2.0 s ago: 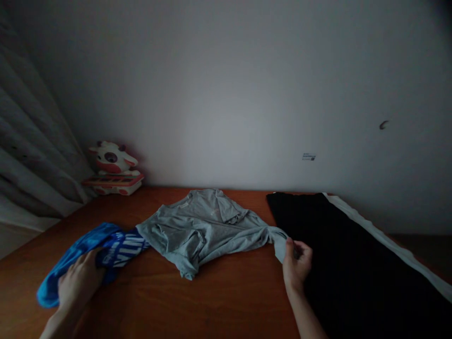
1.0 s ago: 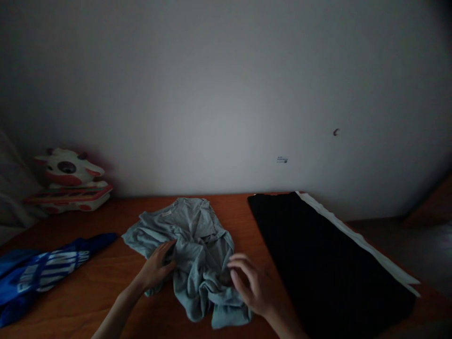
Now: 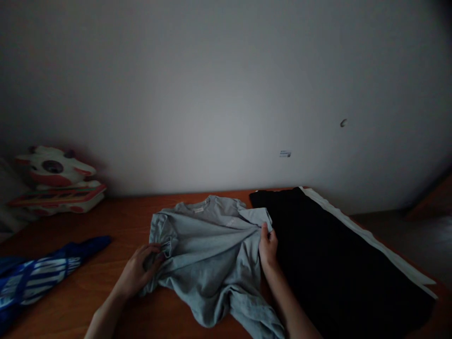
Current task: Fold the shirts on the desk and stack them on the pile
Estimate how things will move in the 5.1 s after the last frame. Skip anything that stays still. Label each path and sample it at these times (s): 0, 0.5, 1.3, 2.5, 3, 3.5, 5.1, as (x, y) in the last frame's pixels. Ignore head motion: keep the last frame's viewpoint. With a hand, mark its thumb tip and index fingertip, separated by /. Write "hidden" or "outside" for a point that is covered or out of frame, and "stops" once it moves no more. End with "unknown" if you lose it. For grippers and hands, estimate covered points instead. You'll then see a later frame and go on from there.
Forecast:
gray T-shirt: (208, 256) (202, 255) (204, 255) (203, 243) (202, 241) (200, 240) (203, 236)
left hand: (163, 256)/(161, 252) (128, 245)/(122, 239) (167, 266)/(158, 275) (172, 255)/(175, 255) (172, 266)/(179, 255) (164, 254)/(154, 260) (153, 258)/(155, 247)
right hand: (265, 224)/(261, 225) (258, 225)/(263, 220) (239, 254)/(245, 261) (243, 241)/(241, 245) (230, 278)/(234, 236) (263, 233)/(250, 232) (256, 236)/(255, 230)

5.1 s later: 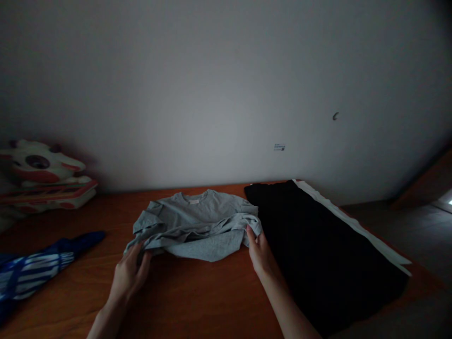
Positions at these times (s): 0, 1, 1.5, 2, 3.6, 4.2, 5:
gray T-shirt: (198, 228) (194, 252) (199, 266) (198, 265) (194, 267) (197, 266) (199, 261)
right hand: (250, 227)/(248, 221) (265, 230)/(267, 238) (244, 262)/(240, 255) (252, 238)/(255, 231) (229, 243)/(224, 242) stops

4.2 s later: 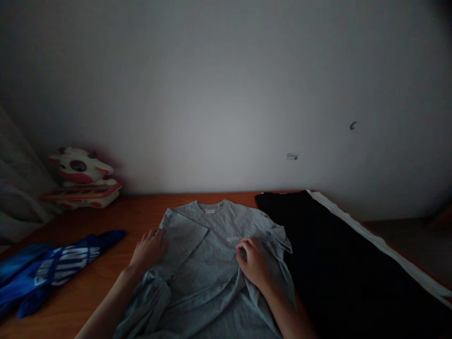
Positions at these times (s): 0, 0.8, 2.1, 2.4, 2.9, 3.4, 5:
gray T-shirt: (208, 271) (210, 266) (208, 271) (205, 274) (206, 275) (206, 271) (212, 257)
left hand: (166, 238)/(165, 231) (158, 215)/(158, 214) (170, 269)/(171, 259) (165, 269)/(166, 267) (159, 274)/(166, 268) (182, 240)/(187, 233) unknown

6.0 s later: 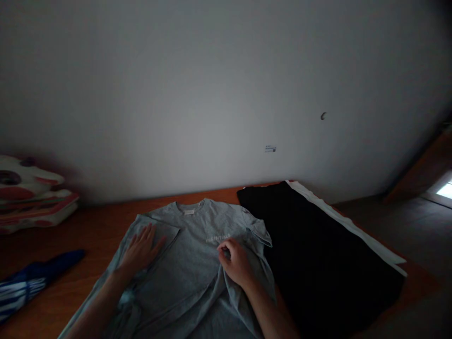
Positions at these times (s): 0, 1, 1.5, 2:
left hand: (157, 243)/(156, 229) (148, 251)/(153, 240) (146, 243)/(142, 231) unknown
right hand: (222, 252)/(218, 252) (223, 246)/(220, 246) (223, 223)/(226, 213) (224, 225)/(228, 213)

